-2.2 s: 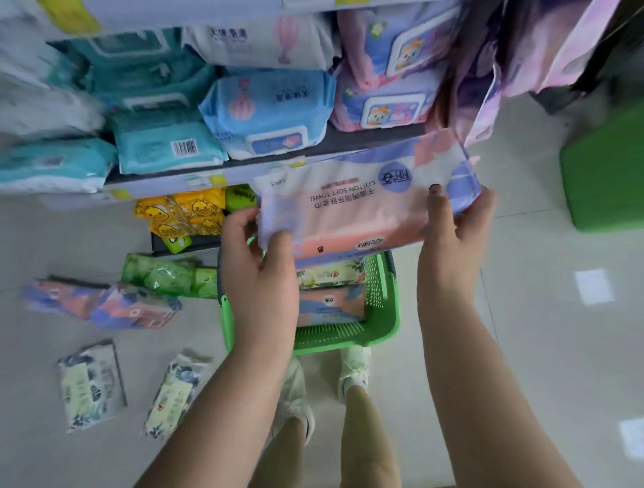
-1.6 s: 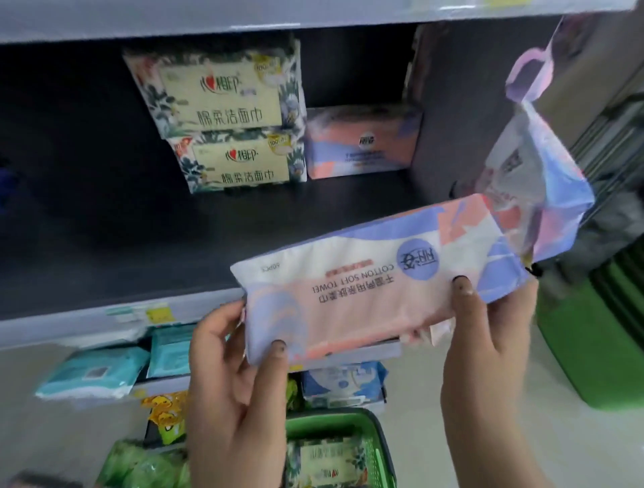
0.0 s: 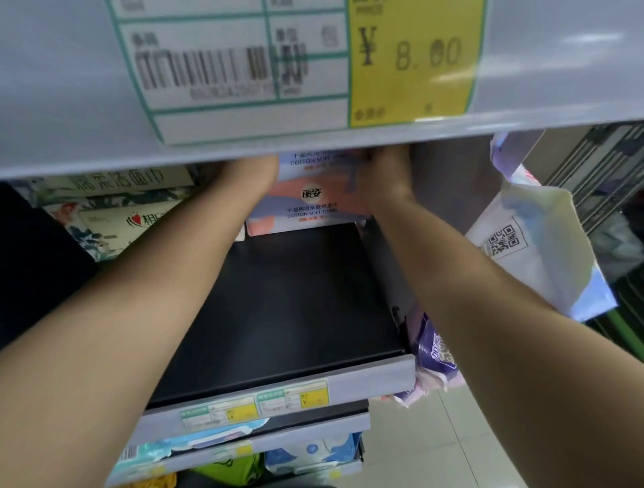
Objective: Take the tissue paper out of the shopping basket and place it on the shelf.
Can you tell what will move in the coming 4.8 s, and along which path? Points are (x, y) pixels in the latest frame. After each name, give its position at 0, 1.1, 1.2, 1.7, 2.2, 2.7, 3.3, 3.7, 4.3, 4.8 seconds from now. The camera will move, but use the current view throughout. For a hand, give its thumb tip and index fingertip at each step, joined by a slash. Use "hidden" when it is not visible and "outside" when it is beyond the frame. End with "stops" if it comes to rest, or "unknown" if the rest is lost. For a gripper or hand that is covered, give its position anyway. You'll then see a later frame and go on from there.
pink and blue cotton towel pack: (317, 164) (293, 135) stops
left hand: (262, 133)/(270, 133) (275, 231)/(245, 177) (272, 231)/(242, 176) (256, 236)/(230, 183) (290, 293)/(266, 226) outside/(241, 416) outside outside outside outside
right hand: (326, 162)/(353, 131) (343, 201)/(349, 192) (337, 201)/(342, 194) (337, 227)/(342, 199) (329, 258)/(336, 201) (318, 475)/(315, 421) outside outside outside outside

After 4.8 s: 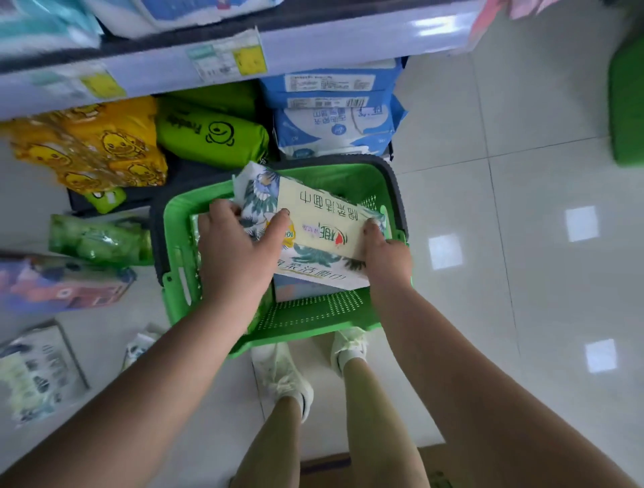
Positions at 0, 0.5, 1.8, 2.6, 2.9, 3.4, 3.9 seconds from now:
leaf-print cream tissue pack: (310, 229) (306, 122) hidden hidden hidden hidden hidden
left hand: (284, 208)/(246, 214) (127, 82)/(43, 109) unknown
right hand: (373, 219)/(367, 251) (483, 85)/(457, 164) unknown

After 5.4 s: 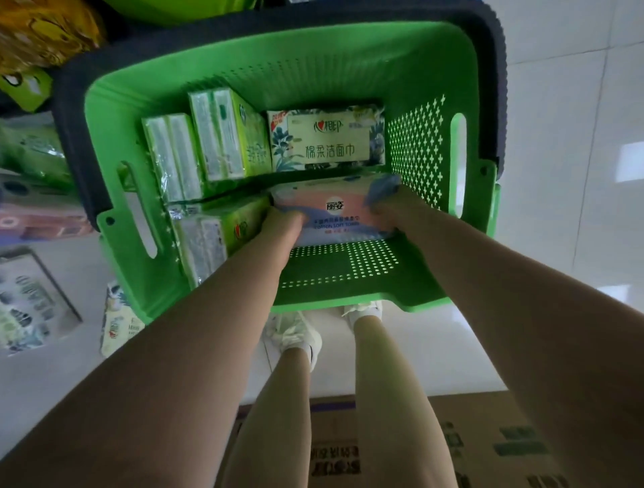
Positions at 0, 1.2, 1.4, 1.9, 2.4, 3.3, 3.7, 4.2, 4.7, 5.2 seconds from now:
pink and blue cotton towel pack: (335, 209) outside hidden hidden hidden hidden hidden hidden hidden hidden
left hand: (304, 217)/(296, 219) (271, 119)/(188, 19) unknown
right hand: (369, 204)/(383, 192) (540, 93)/(612, 26) unknown

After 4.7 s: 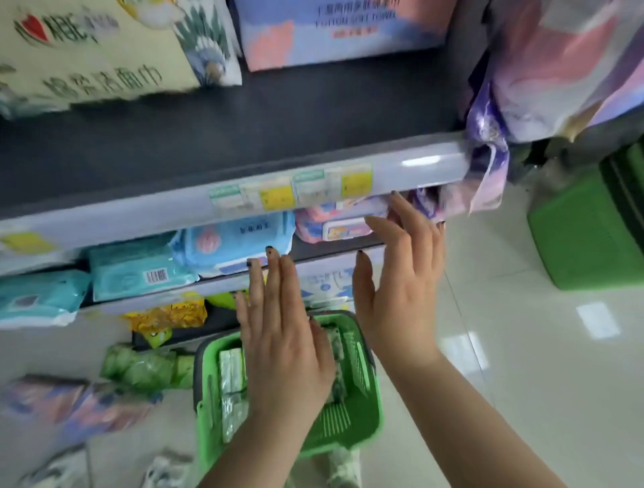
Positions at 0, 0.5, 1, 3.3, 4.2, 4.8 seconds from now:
leaf-print cream tissue pack: (309, 393) (309, 393) (309, 393) (311, 395) (302, 397) (262, 412)
left hand: (311, 318)/(287, 253) (292, 393)/(272, 358) (301, 413)/(299, 387) (297, 402)/(305, 401) (235, 375)/(260, 378) (92, 416)/(147, 366)
right hand: (363, 247)/(366, 215) (337, 382)/(335, 360) (332, 399)/(334, 378) (329, 384)/(328, 385) (364, 403)/(353, 403) (387, 401)/(396, 470)

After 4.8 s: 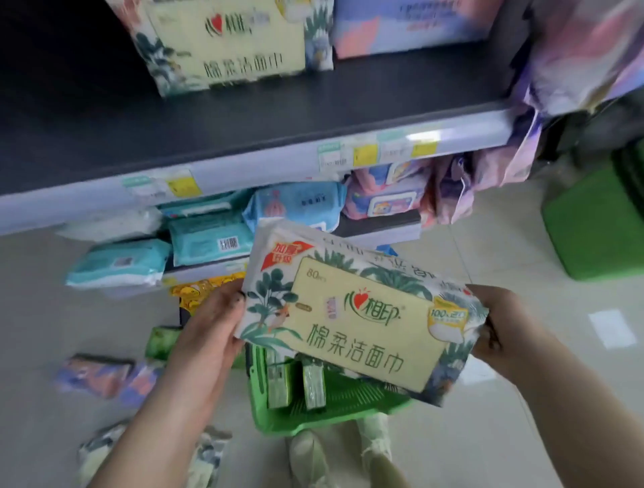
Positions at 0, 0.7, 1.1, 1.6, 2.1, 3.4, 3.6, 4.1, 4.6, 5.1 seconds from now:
leaf-print cream tissue pack: (357, 314) (249, 17) outside outside outside hidden hidden hidden hidden hidden
leaf-print cream tissue pack: (339, 327) (339, 327) (339, 327) (339, 327) (339, 327) (339, 327) (339, 327) (340, 328) (347, 329) (355, 325)
left hand: (258, 292)/(262, 285) (122, 41)/(103, 3) outside outside outside (346, 342)/(330, 321) (337, 341)/(322, 327) (325, 328)/(325, 328) (336, 324)/(312, 318) (342, 314)/(321, 310)
right hand: (454, 305)/(479, 322) (420, 9)/outside outside outside outside (360, 347)/(369, 327) (355, 344)/(365, 326) (357, 341)/(365, 335) (366, 343)/(367, 349) (377, 333)/(382, 342)

